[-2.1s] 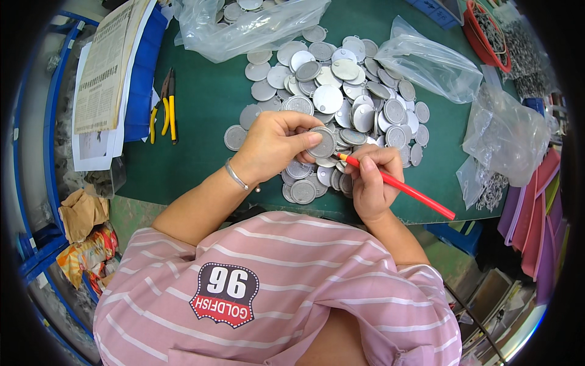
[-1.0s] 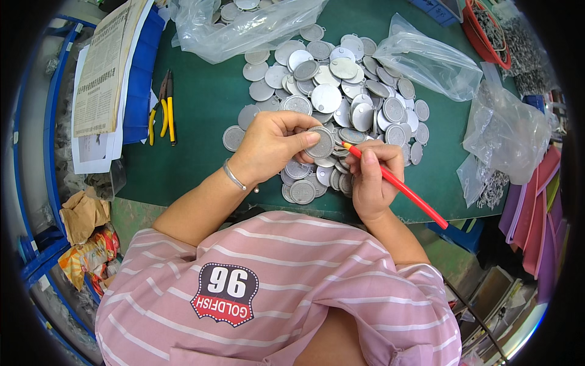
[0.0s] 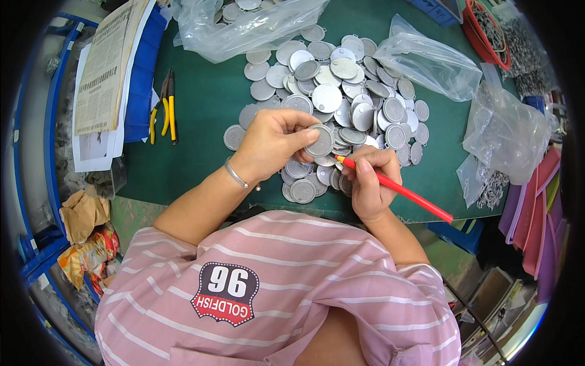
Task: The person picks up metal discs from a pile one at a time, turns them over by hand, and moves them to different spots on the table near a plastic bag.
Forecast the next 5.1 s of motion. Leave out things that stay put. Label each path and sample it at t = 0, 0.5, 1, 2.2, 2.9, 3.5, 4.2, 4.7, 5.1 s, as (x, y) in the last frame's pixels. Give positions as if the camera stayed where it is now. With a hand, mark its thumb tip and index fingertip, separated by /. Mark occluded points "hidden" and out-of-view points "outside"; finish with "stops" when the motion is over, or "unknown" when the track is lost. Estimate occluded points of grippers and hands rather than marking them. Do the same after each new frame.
red pencil-shaped tool: (393, 187) (381, 196) (355, 186) (386, 183) (393, 184) (388, 182) (380, 181) (389, 185) (386, 184)
round metal disc: (318, 140) (319, 139) (319, 138) (317, 124) hidden hidden hidden hidden hidden
round metal disc: (236, 137) (236, 137) (236, 137) (236, 137) (236, 137) (234, 139) (316, 133) stops
left hand: (318, 132)/(321, 128) (319, 131)/(321, 127) (319, 123)/(325, 121) (303, 105)/(313, 116) (254, 47)/(273, 50) (237, 144)/(227, 122) (318, 132)/(314, 122) stops
right hand: (361, 160)/(362, 165) (347, 165)/(352, 166) (330, 161)/(334, 147) (347, 148)/(372, 129) (363, 141)/(379, 128) (360, 143)/(367, 133) (356, 140)/(360, 113) (358, 156)/(360, 161) (355, 154)/(358, 158)

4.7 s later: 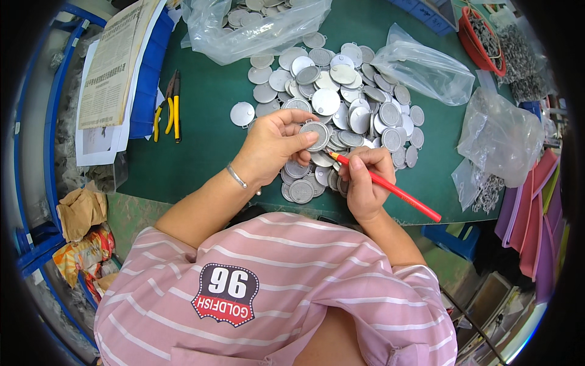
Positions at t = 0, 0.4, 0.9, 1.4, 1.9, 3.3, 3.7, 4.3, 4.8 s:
red pencil-shaped tool: (385, 185) (382, 183) (378, 192) (366, 198) (378, 200) (362, 186) (394, 173) (396, 175) (390, 176)
round metal disc: (314, 136) (314, 137) (313, 138) (313, 138) (314, 135) (327, 141) (336, 148) hidden hidden
left hand: (317, 135)/(318, 122) (318, 136)/(317, 124) (317, 137)/(316, 124) (317, 137)/(314, 125) (310, 125)/(316, 126) (311, 126)/(317, 130) (318, 136)/(321, 140) (243, 66)/(247, 62) (237, 124)/(247, 104)
right hand: (355, 157)/(357, 161) (352, 154)/(355, 158) (346, 164)/(351, 168) (335, 165)/(341, 166) (348, 170)/(355, 170) (332, 157)/(345, 143) (366, 135)/(367, 128) (365, 138)/(367, 132) (358, 139)/(358, 132)

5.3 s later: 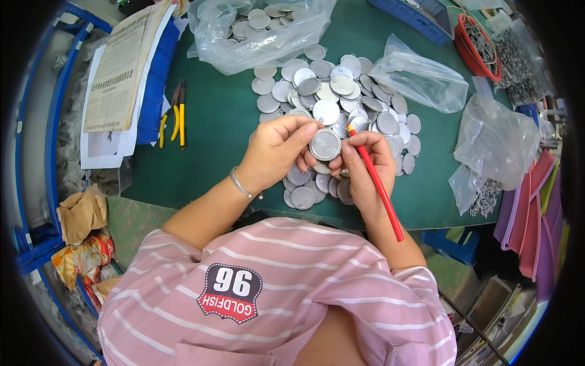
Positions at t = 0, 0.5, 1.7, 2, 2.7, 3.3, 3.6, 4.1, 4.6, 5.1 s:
red pencil-shaped tool: (377, 182) (392, 185) (370, 194) (372, 196) (376, 206) (372, 208) (369, 203) (364, 207) (384, 196) (385, 200)
round metal disc: (324, 145) (318, 145) (310, 135) (314, 137) (320, 150) (315, 143) (310, 144) (314, 154) (314, 156) (315, 162)
left hand: (316, 133)/(322, 129) (319, 143)/(320, 131) (308, 126)/(316, 123) (310, 128)/(315, 124) (318, 140)/(321, 134) (311, 132)/(317, 132) (310, 143)/(324, 136) (315, 148)/(328, 145) (312, 138)/(322, 143) (314, 146)/(324, 150)
right hand: (345, 145)/(349, 139) (368, 155)/(366, 153) (341, 168)/(352, 162) (342, 168)/(351, 164) (336, 174)/(343, 177) (333, 178)/(339, 179) (332, 176)/(345, 171) (328, 177)/(339, 173) (352, 170)/(358, 171) (350, 173)/(355, 175)

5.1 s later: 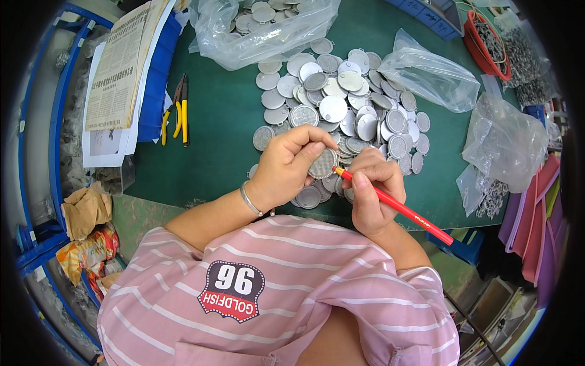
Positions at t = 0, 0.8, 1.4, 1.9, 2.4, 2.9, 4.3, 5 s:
red pencil-shaped tool: (393, 203) (389, 202) (379, 205) (380, 207) (380, 207) (384, 209) (398, 183) (387, 184)
round metal disc: (264, 138) (264, 138) (264, 138) (264, 138) (264, 138) (264, 138) (264, 138) (312, 135)
left hand: (321, 144)/(331, 149) (320, 140)/(329, 143) (325, 147)/(335, 152) (324, 143)/(334, 147) (321, 138)/(326, 140) (323, 141)/(329, 144) (265, 83)/(263, 82) (309, 132)/(305, 129)
right hand: (358, 174)/(363, 176) (355, 172)/(362, 172) (344, 175)/(351, 174) (343, 175)/(350, 174) (343, 176)/(353, 177) (346, 179)/(354, 180) (369, 144)/(370, 137) (361, 151)/(362, 131)

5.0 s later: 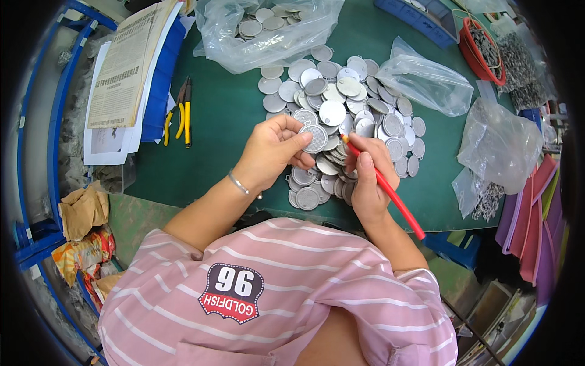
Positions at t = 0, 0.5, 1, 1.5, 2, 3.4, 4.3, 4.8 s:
red pencil-shaped tool: (384, 185) (383, 189) (372, 189) (373, 192) (375, 190) (381, 182) (362, 180) (377, 178)
round metal disc: (313, 138) (315, 141) (315, 140) (315, 142) (316, 142) (334, 154) hidden hidden
round metal disc: hidden hidden hidden hidden hidden hidden (303, 155) (317, 140)
left hand: (309, 135)/(306, 132) (313, 136)/(307, 134) (313, 136)/(308, 134) (314, 138)/(308, 136) (314, 139)/(309, 137) (323, 146)/(327, 146) (303, 160)/(300, 147) (315, 136)/(312, 132)
right hand: (359, 153)/(360, 134) (349, 162)/(358, 164) (350, 155)/(353, 149) (336, 161)/(345, 165) (338, 158)/(345, 163) (361, 145)/(361, 140) (330, 153)/(341, 142) (359, 143)/(356, 125)

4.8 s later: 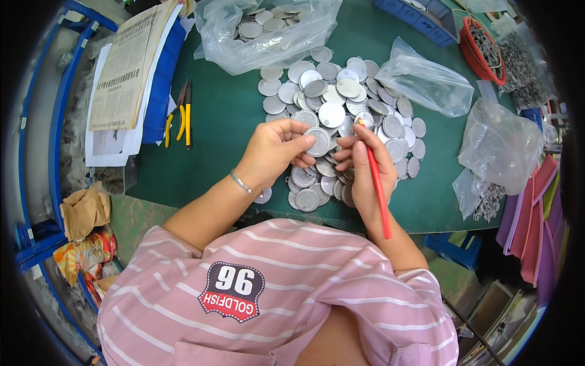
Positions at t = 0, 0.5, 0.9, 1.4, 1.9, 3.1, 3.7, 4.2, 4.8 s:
red pencil-shaped tool: (377, 179) (381, 188) (376, 189) (378, 190) (384, 185) (360, 184) (394, 188) (404, 191) (385, 190)
round metal disc: (315, 142) (315, 144) (315, 145) (317, 148) (318, 151) (328, 153) (330, 213) (283, 36) hidden
left hand: (314, 137)/(311, 134) (311, 139)/(310, 133) (313, 141)/(312, 135) (313, 143)/(312, 136) (314, 148)/(316, 139) (316, 139)/(324, 138) (324, 214)/(335, 207) (265, 40)/(271, 38) (261, 193)/(262, 175)
right hand: (358, 144)/(355, 127) (349, 163)/(356, 168) (341, 164)/(348, 166) (346, 163)/(353, 165) (357, 160)/(365, 161) (340, 154)/(344, 149) (371, 152)/(376, 148) (385, 155)/(390, 152) (358, 157)/(362, 152)

